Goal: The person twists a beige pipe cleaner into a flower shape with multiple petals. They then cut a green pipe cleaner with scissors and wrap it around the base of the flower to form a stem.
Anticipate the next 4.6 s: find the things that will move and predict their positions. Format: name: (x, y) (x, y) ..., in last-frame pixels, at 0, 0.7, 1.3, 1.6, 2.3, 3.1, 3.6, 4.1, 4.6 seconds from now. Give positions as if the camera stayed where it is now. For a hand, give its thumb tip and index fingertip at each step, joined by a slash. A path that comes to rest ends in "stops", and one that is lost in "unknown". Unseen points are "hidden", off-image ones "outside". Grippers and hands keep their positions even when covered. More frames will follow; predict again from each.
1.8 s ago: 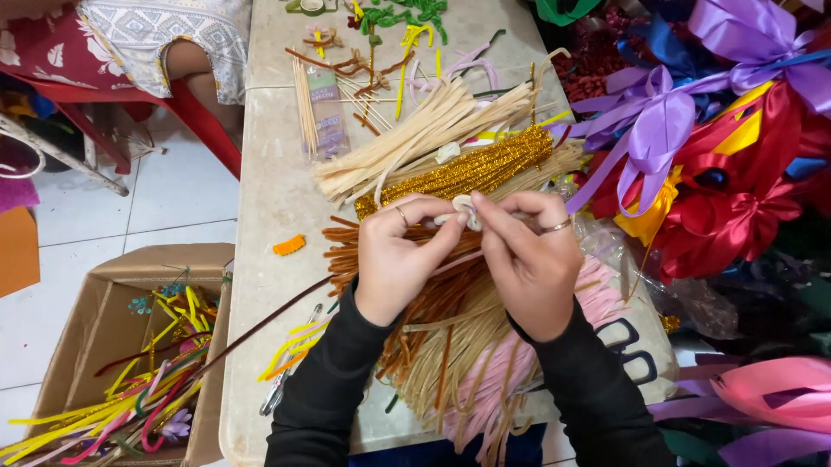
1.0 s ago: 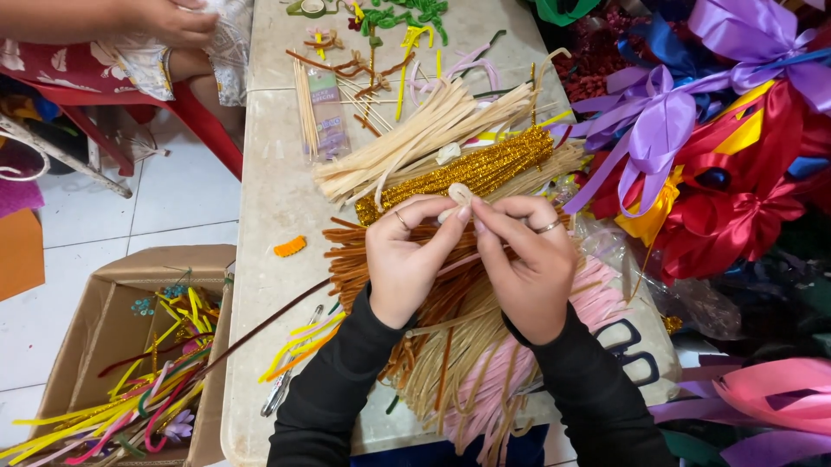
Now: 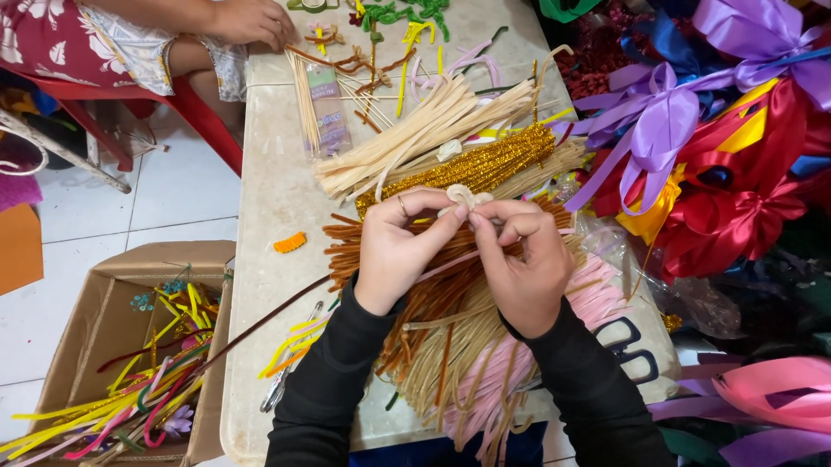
beige pipe cleaner flower: (462, 200) (449, 207) (466, 242) (469, 251) (466, 261) (470, 244) (474, 229) (467, 239) (464, 247)
left hand: (463, 211)/(463, 208) (450, 208)/(448, 206) (468, 253)/(475, 246) (474, 264)/(480, 255) (468, 271)/(474, 265) (469, 252)/(475, 247) (459, 230)/(474, 226) (469, 248)/(466, 247) (464, 255)/(460, 253)
right hand: (478, 208)/(503, 247) (459, 233)/(489, 235) (474, 233)/(476, 236) (478, 244)/(480, 248) (480, 253)/(477, 254) (484, 233)/(484, 232) (499, 212)/(493, 219) (485, 224)/(483, 233) (483, 235)/(483, 241)

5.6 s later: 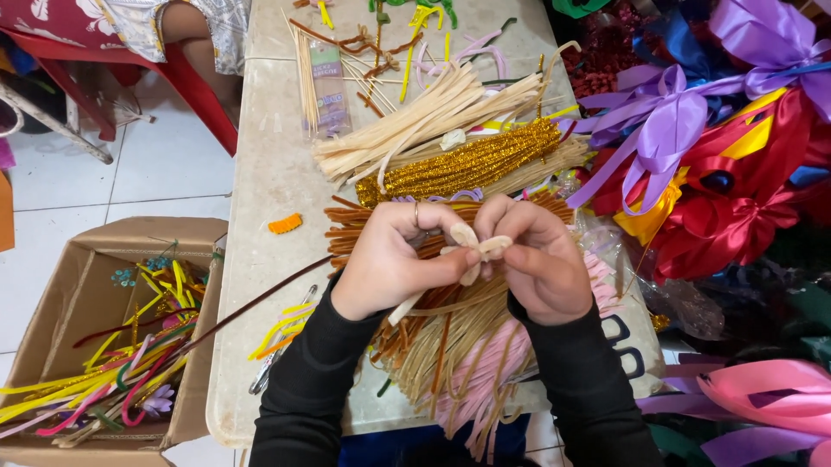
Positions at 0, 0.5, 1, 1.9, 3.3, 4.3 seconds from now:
beige pipe cleaner flower: (476, 250) (477, 268) (473, 257) (499, 261) (493, 285) (487, 270)
left hand: (477, 252)/(475, 247) (473, 278)/(478, 278) (466, 265)/(469, 270) (493, 270)/(498, 267) (495, 302)/(493, 294) (480, 285)/(480, 267)
right hand: (504, 251)/(498, 252) (503, 263)/(502, 269) (529, 241)/(509, 232) (500, 260)/(504, 257) (495, 297)/(504, 262) (543, 239)/(522, 247)

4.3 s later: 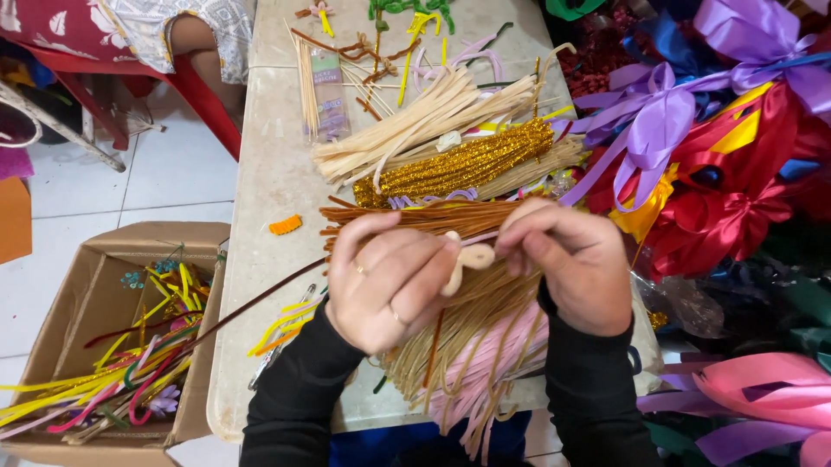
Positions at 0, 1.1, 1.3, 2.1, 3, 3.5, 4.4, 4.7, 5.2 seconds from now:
beige pipe cleaner flower: (466, 261) (470, 282) (469, 280) (436, 285) (428, 269) (442, 280) (459, 299) (463, 295) (450, 297)
left hand: (459, 275)/(459, 259) (459, 330)/(469, 283) (456, 317)/(466, 277) (433, 291)/(438, 296) (418, 276)/(419, 282) (434, 289)/(430, 296) (438, 304)/(447, 311) (445, 314)/(453, 304) (446, 306)/(435, 314)
right hand: (522, 232)/(504, 240) (474, 279)/(465, 272) (472, 272)/(466, 271) (463, 281)/(453, 285) (469, 258)/(450, 256) (458, 261)/(457, 288) (465, 297)/(451, 293) (457, 293)/(454, 292) (463, 303)/(464, 296)

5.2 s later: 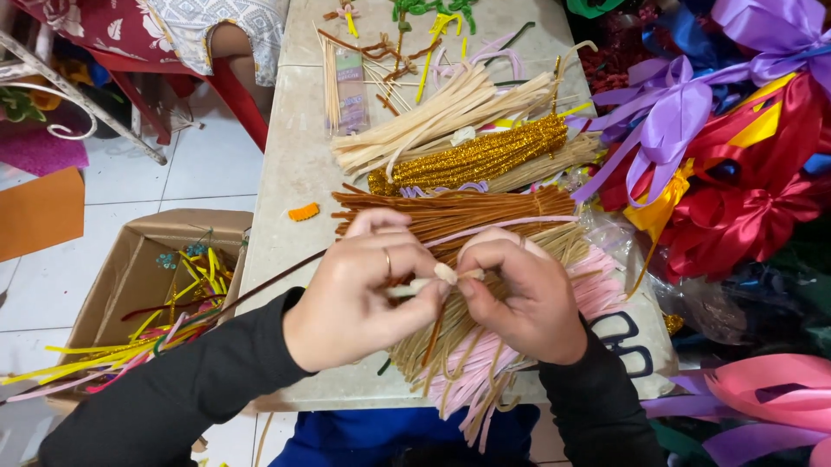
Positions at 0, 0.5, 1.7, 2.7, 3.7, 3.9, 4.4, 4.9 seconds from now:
beige pipe cleaner flower: (449, 276) (432, 267) (449, 271) (455, 274) (435, 234) (436, 230) (437, 243) (443, 255)
left hand: (445, 284)/(434, 291) (431, 271)/(414, 280) (444, 279)/(437, 283) (450, 295)/(453, 298) (439, 245)/(439, 229) (437, 238)/(436, 229) (434, 256)/(436, 252) (443, 270)/(447, 266)
right hand: (462, 282)/(465, 277) (451, 263)/(453, 255) (461, 263)/(480, 242) (461, 264)/(457, 282) (454, 248)/(467, 223) (458, 238)/(472, 214) (464, 230)/(457, 235) (456, 241)/(453, 244)

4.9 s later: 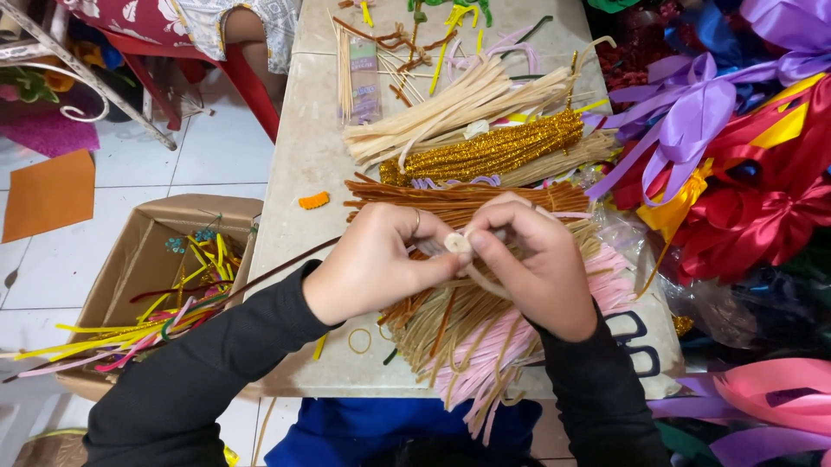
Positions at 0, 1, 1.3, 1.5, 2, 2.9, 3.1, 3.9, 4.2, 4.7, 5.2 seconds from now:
beige pipe cleaner flower: (457, 246) (451, 199) (455, 206) (457, 219) (459, 254) (468, 225) (459, 232) (442, 250) (430, 255) (434, 246) (442, 216)
left hand: (457, 262)/(460, 258) (459, 199)/(454, 193) (469, 205)/(461, 200) (465, 220)/(460, 218) (466, 272)/(465, 265) (456, 226)/(463, 211) (452, 238)/(443, 239) (440, 257)/(430, 254) (431, 233)/(393, 257) (438, 255)/(430, 255) (445, 223)/(449, 214)
right hand: (471, 233)/(468, 236) (587, 158)/(540, 144) (477, 221)/(475, 209) (480, 218)/(479, 221) (472, 227)/(473, 239) (487, 204)/(485, 207) (491, 198)/(482, 214) (475, 209)/(461, 213) (468, 217)/(453, 218) (468, 202)/(453, 206) (464, 190)/(458, 186)

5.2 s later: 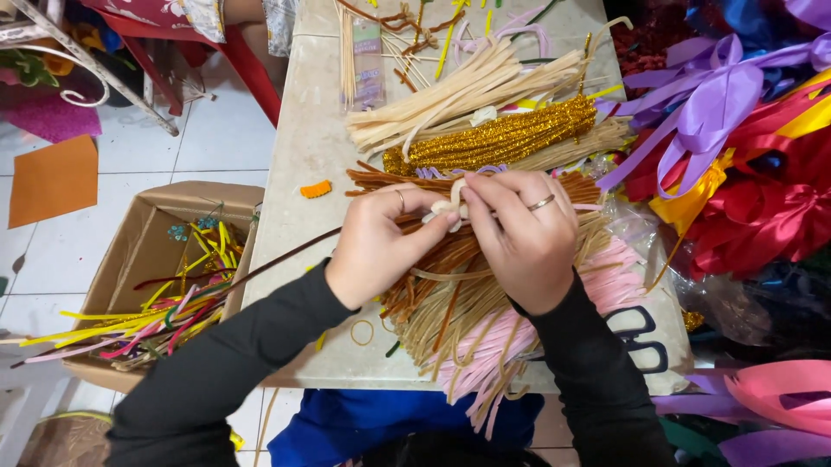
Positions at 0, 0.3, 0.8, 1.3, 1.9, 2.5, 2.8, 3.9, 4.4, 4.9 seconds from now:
beige pipe cleaner flower: (449, 209) (460, 191) (466, 184) (462, 175) (463, 178) (468, 175) (463, 170) (485, 239) (475, 246) (461, 219)
left hand: (452, 216)/(456, 206) (458, 200)/(460, 191) (470, 195)/(468, 190) (465, 189)/(463, 183) (468, 194)/(463, 190) (468, 190)/(468, 175) (469, 179)/(464, 169) (490, 254)/(492, 247) (474, 257)/(475, 250) (457, 224)/(461, 220)
right hand: (473, 182)/(466, 178) (491, 184)/(472, 171) (497, 168)/(487, 161) (474, 178)/(471, 175) (476, 186)/(478, 182) (477, 186)/(475, 183) (477, 185)/(469, 182) (493, 233)/(497, 234) (487, 227)/(490, 241) (520, 195)/(507, 203)

